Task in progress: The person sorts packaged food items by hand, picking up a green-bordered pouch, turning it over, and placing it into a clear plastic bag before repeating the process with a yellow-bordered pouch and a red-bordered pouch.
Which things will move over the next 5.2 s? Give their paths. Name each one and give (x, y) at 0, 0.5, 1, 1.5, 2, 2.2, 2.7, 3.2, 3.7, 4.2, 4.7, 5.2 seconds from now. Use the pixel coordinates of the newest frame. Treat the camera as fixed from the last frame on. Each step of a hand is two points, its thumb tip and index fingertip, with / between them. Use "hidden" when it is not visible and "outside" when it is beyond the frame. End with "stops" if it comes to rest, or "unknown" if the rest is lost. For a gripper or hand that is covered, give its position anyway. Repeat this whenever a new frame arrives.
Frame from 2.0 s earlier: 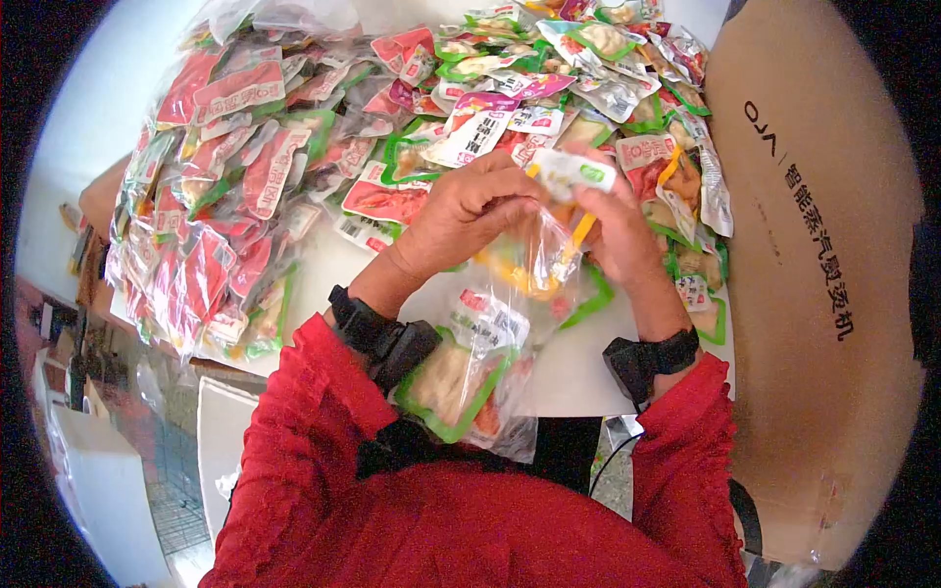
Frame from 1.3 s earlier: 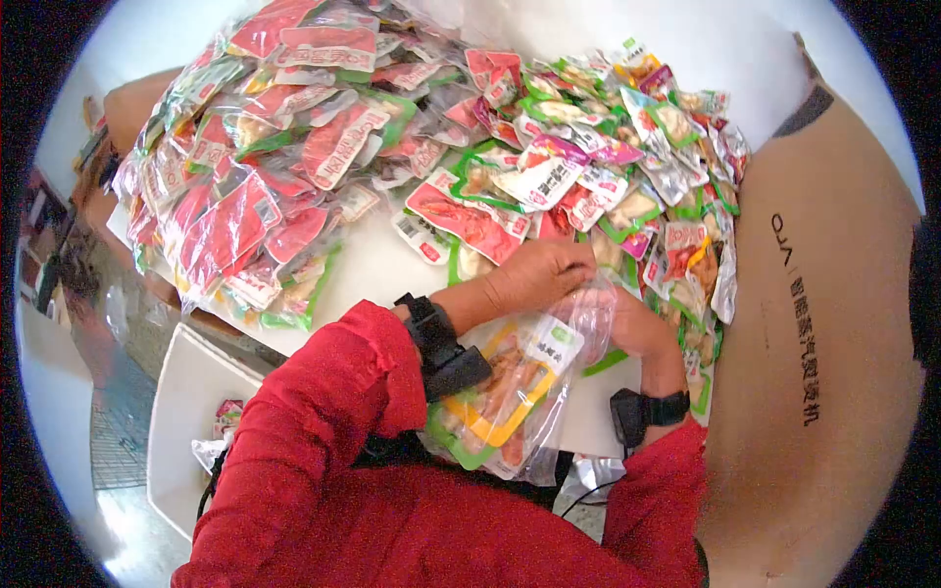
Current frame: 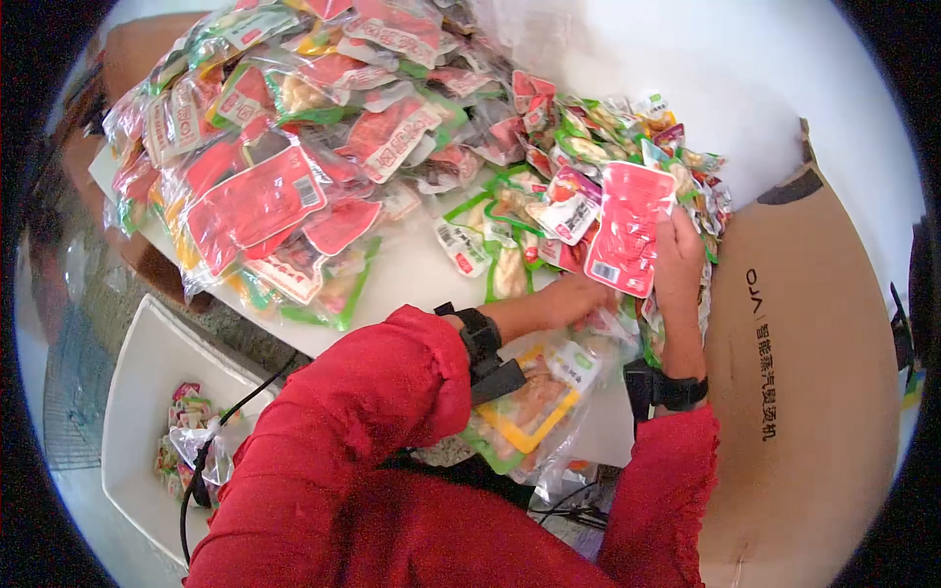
clear plastic bag with pouches: (547, 400) (545, 391) (548, 384) (546, 383) (554, 383) (547, 381) stops
yellow-bordered pouch: (540, 392) (540, 377) stops
red pouch: (629, 228) (599, 279) (601, 283) (606, 284) (611, 285) (611, 282) (614, 276) stops
left hand: (612, 309)/(610, 314) (611, 257)/(613, 262) (603, 249)/(607, 251) (599, 250)/(607, 257) (608, 273)/(615, 267) (603, 275)/(610, 268) (606, 263)/(611, 266) (607, 291)/(614, 268) (611, 284)/(617, 271) (600, 253)/(611, 265) (604, 279)/(609, 270) (602, 291)/(615, 272)
right hand: (660, 215)/(655, 212) (629, 269)/(617, 258) (626, 277)/(621, 255) (630, 281)/(623, 261) (633, 280)/(623, 265) (637, 279)/(627, 263) stops

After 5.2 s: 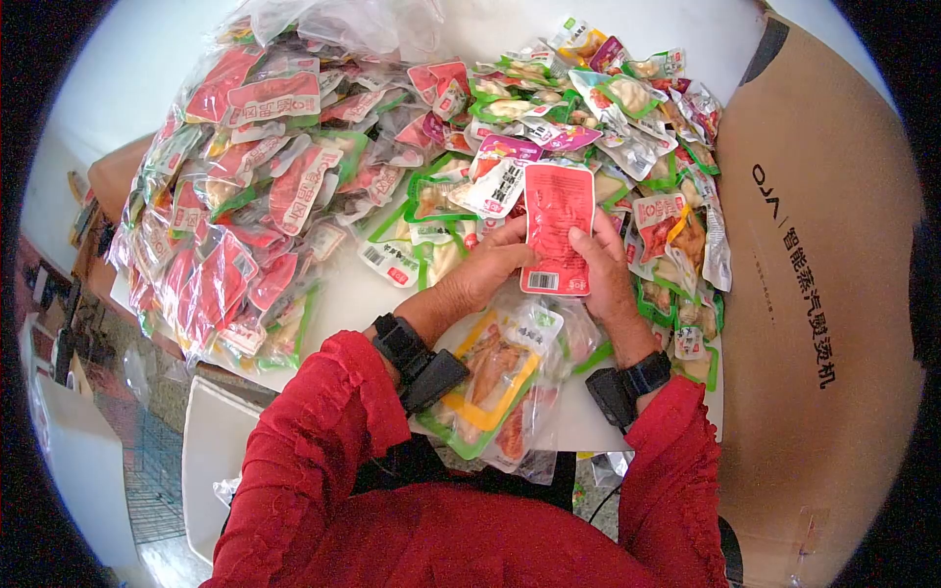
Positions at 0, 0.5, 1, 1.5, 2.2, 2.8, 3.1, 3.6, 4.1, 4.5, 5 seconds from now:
red pouch: (559, 229) (559, 227) (563, 225) (561, 223) (566, 221) (565, 220) (568, 210) (574, 208) (588, 207) (571, 203) (580, 192)
left hand: (540, 258)/(557, 229) (541, 259)/(559, 228) (543, 260)/(562, 224) (538, 258)/(559, 223) (541, 272)/(558, 220) (546, 255)/(558, 222) (547, 241)/(553, 224) (543, 238)/(552, 225) (568, 277)/(553, 209) (572, 286)/(550, 212) (547, 249)/(557, 250)

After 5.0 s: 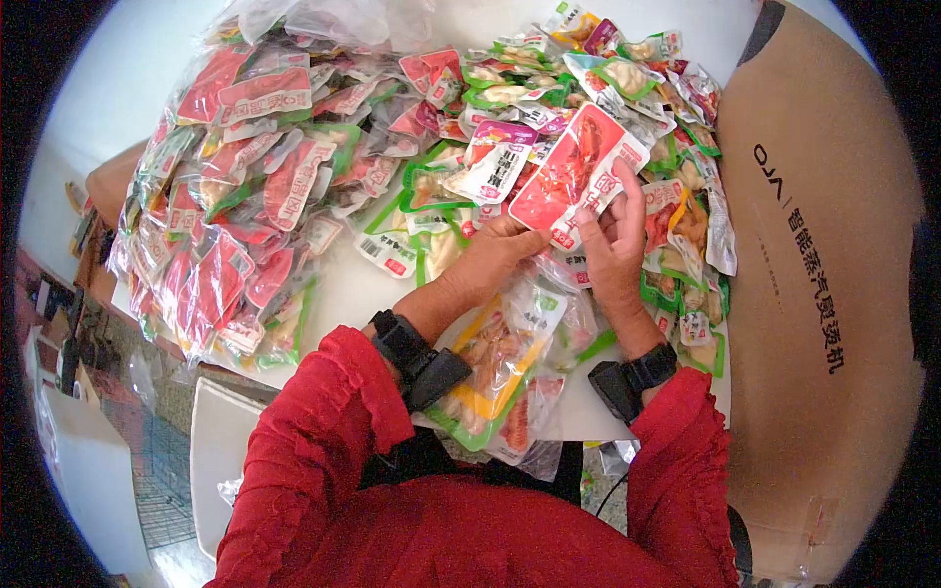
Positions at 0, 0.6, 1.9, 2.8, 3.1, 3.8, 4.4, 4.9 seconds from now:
clear plastic bag with pouches: (507, 365) (506, 362) (506, 363) (507, 361) (507, 361) (497, 344) stops
yellow-bordered pouch: (500, 353) (500, 352) (500, 353) (500, 352) (500, 352) (483, 341) (479, 351) (470, 354)
red pouch: (578, 175) (580, 184) (576, 194) (575, 194) (576, 191) (580, 195) (534, 278) (497, 368)
left hand: (546, 235)/(556, 235) (541, 220)/(554, 230) (541, 230)/(548, 239) (543, 232)/(551, 231) (546, 232)/(554, 231) (518, 235)/(516, 220) (533, 218)/(526, 214) (533, 212)/(533, 212)
right hand: (583, 211)/(614, 165) (613, 205)/(605, 192) (601, 211)/(598, 192) (602, 213)/(606, 185) (603, 212)/(612, 177) (608, 209)/(631, 166) (565, 236)/(553, 212) (550, 269)/(524, 274)

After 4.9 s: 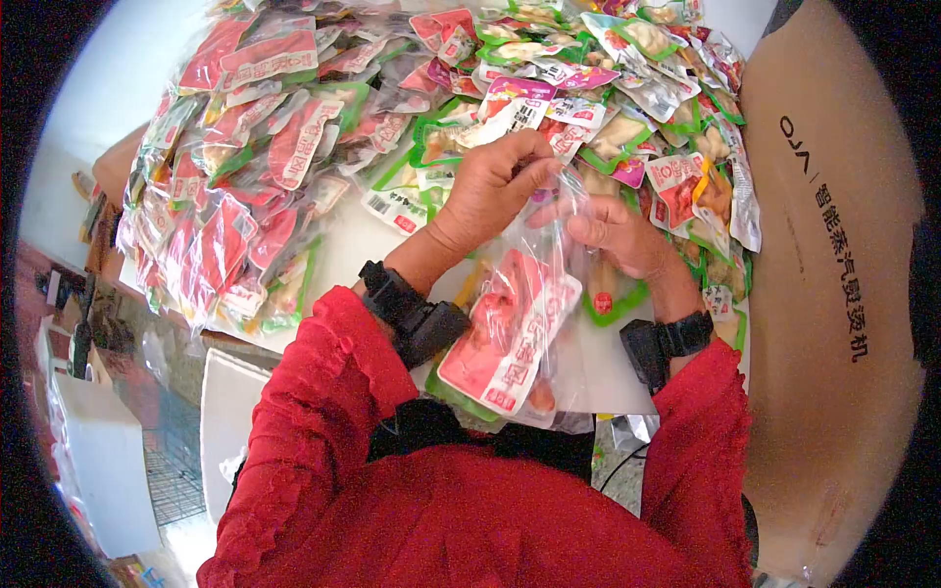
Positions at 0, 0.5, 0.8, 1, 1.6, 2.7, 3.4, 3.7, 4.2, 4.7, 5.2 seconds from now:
clear plastic bag with pouches: (518, 309) (527, 325) (534, 347) (532, 352) (527, 355) (523, 314) (528, 309) (523, 319) (522, 333) stops
red pouch: (510, 332) (523, 337) (538, 346) (537, 347) (530, 354) (524, 336) (524, 336) (523, 336) (523, 343) stops
green-bordered pouch: (445, 216) (445, 216) (445, 216) (445, 216) (441, 204) (534, 141) (568, 125) (611, 171) (569, 198) stops
left hand: (552, 166)/(551, 166) (566, 206)/(565, 201) (568, 233)/(562, 229) (572, 229)/(571, 224) (590, 242)/(601, 223) (531, 138)/(543, 135) (530, 136)/(558, 142) (550, 170)/(578, 189) (565, 180)/(576, 172) (560, 177)/(575, 172) (545, 199)/(566, 174)
right hand: (570, 226)/(542, 231) (589, 178)/(582, 200) (473, 209)/(451, 193) (435, 221)/(405, 223) (428, 232)/(413, 227) (624, 137)/(598, 127) (631, 151)/(615, 132) (657, 149)/(642, 138) (602, 169)/(590, 164) (604, 170)/(590, 163) (610, 167)/(599, 165)

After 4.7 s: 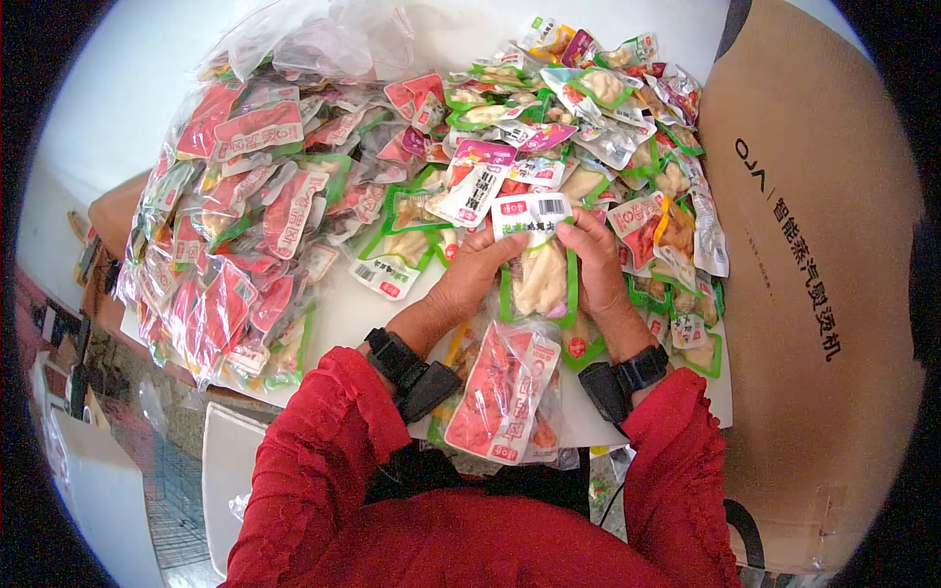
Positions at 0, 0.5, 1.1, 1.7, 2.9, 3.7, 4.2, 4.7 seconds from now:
green-bordered pouch: (535, 259) (540, 257) (544, 257) (546, 254) (543, 232) stops
left hand: (523, 238)/(537, 231) (512, 258)/(531, 233) (524, 265)/(542, 236) (532, 268)/(546, 233) (539, 259)/(546, 225) stops
right hand: (562, 226)/(550, 221) (568, 223)/(559, 222) (572, 222)/(563, 223) (577, 221)/(565, 217) stops

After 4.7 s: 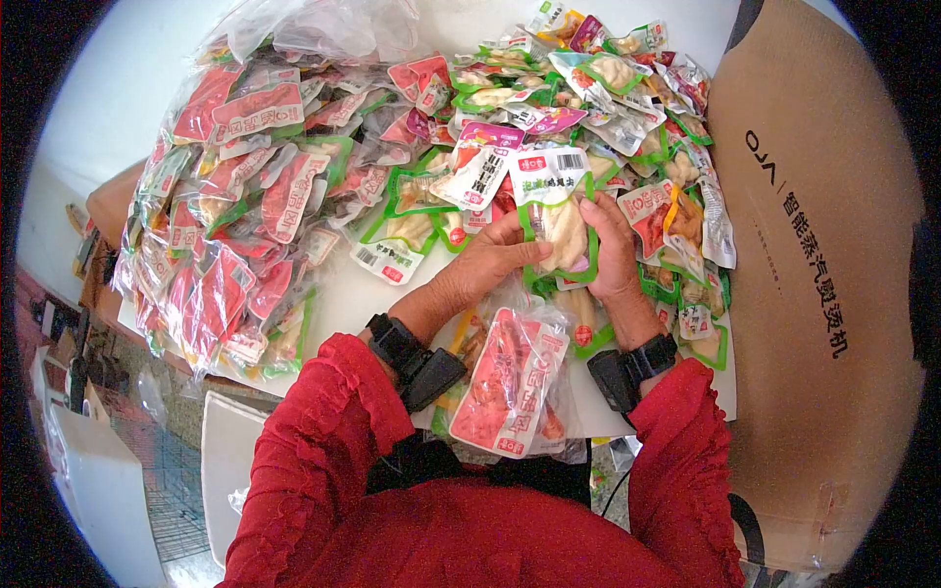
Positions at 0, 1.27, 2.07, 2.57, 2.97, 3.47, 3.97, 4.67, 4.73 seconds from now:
green-bordered pouch: (554, 215) (554, 216) (554, 216) (554, 215) (555, 216) (533, 202) (531, 198) (538, 184) (539, 182)
left hand: (553, 249)/(561, 217) (549, 247)/(558, 218) (550, 248)/(560, 219) (548, 249)/(558, 218) (548, 247)/(558, 219) (534, 222)/(539, 202) (512, 198)/(530, 175) (528, 214)/(536, 218) (525, 212)/(533, 219)

